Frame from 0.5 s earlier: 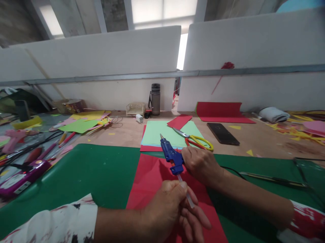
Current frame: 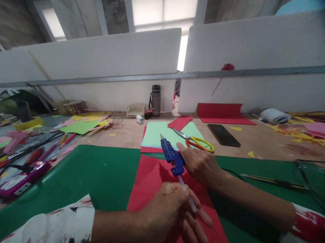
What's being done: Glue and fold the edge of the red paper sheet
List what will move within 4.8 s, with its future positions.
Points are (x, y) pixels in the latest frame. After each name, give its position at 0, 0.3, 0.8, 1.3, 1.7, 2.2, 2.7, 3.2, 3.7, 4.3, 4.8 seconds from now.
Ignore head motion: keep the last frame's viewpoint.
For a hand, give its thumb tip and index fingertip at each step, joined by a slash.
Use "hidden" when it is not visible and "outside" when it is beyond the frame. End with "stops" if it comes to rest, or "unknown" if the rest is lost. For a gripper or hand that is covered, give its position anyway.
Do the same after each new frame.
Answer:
blue hot glue gun: (173, 157) (173, 156) (173, 159) (173, 161) (173, 162) (173, 162) (173, 163) (187, 154) (188, 151) (187, 158) (186, 159)
left hand: (190, 184)/(200, 205) (190, 181)/(199, 194) (184, 179)/(197, 201) (183, 180)/(195, 202) (182, 181)/(195, 202) (182, 180)/(195, 200) (182, 179)/(194, 199) (206, 198)/(211, 217) (156, 181)/(153, 179) (157, 183)/(154, 183) (157, 183)/(154, 183)
right hand: (184, 153)/(178, 144) (184, 153)/(178, 141) (186, 156)/(177, 141) (187, 159)/(176, 144) (188, 160)/(176, 146) (188, 160)/(177, 146) (187, 161)/(176, 146) (180, 165)/(179, 163) (181, 161)/(188, 172) (182, 170)/(177, 164) (180, 170)/(178, 164)

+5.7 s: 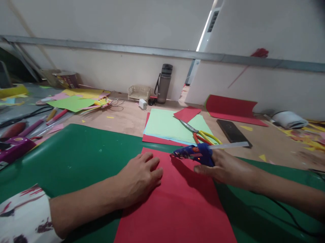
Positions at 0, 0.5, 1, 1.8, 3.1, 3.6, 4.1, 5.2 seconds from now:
blue hot glue gun: (197, 154) (199, 155) (200, 160) (199, 156) (197, 153) (198, 156) hidden (198, 156)
right hand: (193, 171)/(188, 162) (194, 172)/(189, 163) (193, 172)/(189, 164) (193, 169)/(185, 159) (194, 169)/(195, 167) (193, 168)/(196, 167) unknown

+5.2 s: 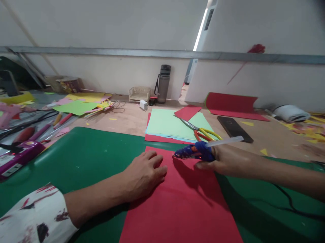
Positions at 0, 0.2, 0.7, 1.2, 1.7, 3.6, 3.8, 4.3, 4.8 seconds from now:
blue hot glue gun: (198, 151) (195, 146) (198, 151) (200, 153) (197, 150) (198, 152) (199, 155) (213, 147) (213, 150)
red paper sheet: (179, 193) (179, 193) (179, 193) (179, 193) (179, 193) (179, 193) (179, 193) (179, 193) (185, 189)
left hand: (164, 175)/(161, 174) (164, 175)/(161, 173) (165, 175)/(160, 174) (165, 176)/(160, 175) (164, 176)/(160, 175) (165, 176)/(160, 175) (165, 176)/(160, 176) (134, 139)/(134, 141) (148, 153)/(150, 150)
right hand: (197, 164)/(194, 161) (196, 163)/(195, 161) (196, 165)/(192, 161) (197, 164)/(200, 164) (196, 163)/(195, 161) (197, 165)/(191, 159) (198, 167)/(193, 165) (203, 152)/(198, 156) (204, 156)/(199, 162)

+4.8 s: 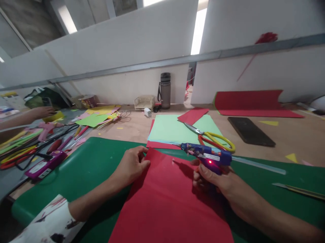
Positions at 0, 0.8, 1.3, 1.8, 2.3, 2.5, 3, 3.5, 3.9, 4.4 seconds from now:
blue hot glue gun: (208, 157) (210, 158) (189, 150) (185, 154) (212, 155) (212, 155) (212, 155) (211, 156) (204, 161) (203, 162)
red paper sheet: (172, 197) (176, 192) (169, 200) (165, 207) (179, 194) (182, 192) (182, 197) (196, 200) (196, 204) (196, 207)
left hand: (147, 161)/(149, 157) (160, 165)/(158, 157) (146, 169)/(150, 165) (161, 174)/(166, 171) (165, 160)/(173, 155) (163, 150)/(173, 148) (173, 162)/(170, 164) (175, 163)/(168, 163) stops
right hand: (197, 163)/(195, 170) (198, 165)/(193, 168) (179, 153)/(173, 160) (176, 157)/(169, 161) (204, 160)/(193, 164) (203, 159)/(193, 163) (203, 159)/(192, 163) (202, 162)/(193, 167) (197, 168)/(191, 173) (195, 169)/(188, 172)

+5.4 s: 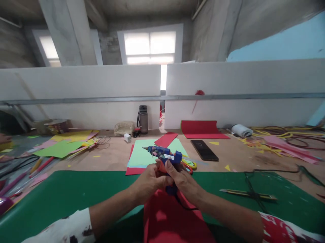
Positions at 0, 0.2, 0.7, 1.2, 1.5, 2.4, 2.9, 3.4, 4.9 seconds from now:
blue hot glue gun: (167, 157) (159, 156) (160, 168) (163, 176) (163, 177) (164, 178) (164, 178) (164, 166) (178, 183)
left hand: (177, 183)/(178, 172) (171, 178)/(169, 169) (170, 178)/(169, 180) (171, 188)/(172, 194) (172, 191)/(174, 197) (174, 192)/(175, 200) (174, 192)/(174, 196) (169, 171)/(173, 175) (140, 193)/(141, 176)
right hand: (165, 163)/(156, 164) (177, 166)/(171, 156) (184, 176)/(177, 171) (184, 182)/(177, 181) (183, 185)/(180, 189) (183, 180)/(184, 189) (181, 177)/(186, 191) (172, 179)/(165, 173) (176, 197)/(171, 186)

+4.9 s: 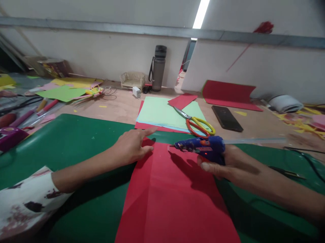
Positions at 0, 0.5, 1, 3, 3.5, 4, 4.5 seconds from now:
blue hot glue gun: (204, 147) hidden hidden (198, 146) (207, 141) (228, 134) (218, 134)
left hand: (152, 147)/(154, 132) (153, 151)/(155, 146) (151, 151)/(157, 147) (151, 151)/(157, 147) (154, 152)/(159, 135) (155, 139)/(156, 134) (140, 146)/(146, 133)

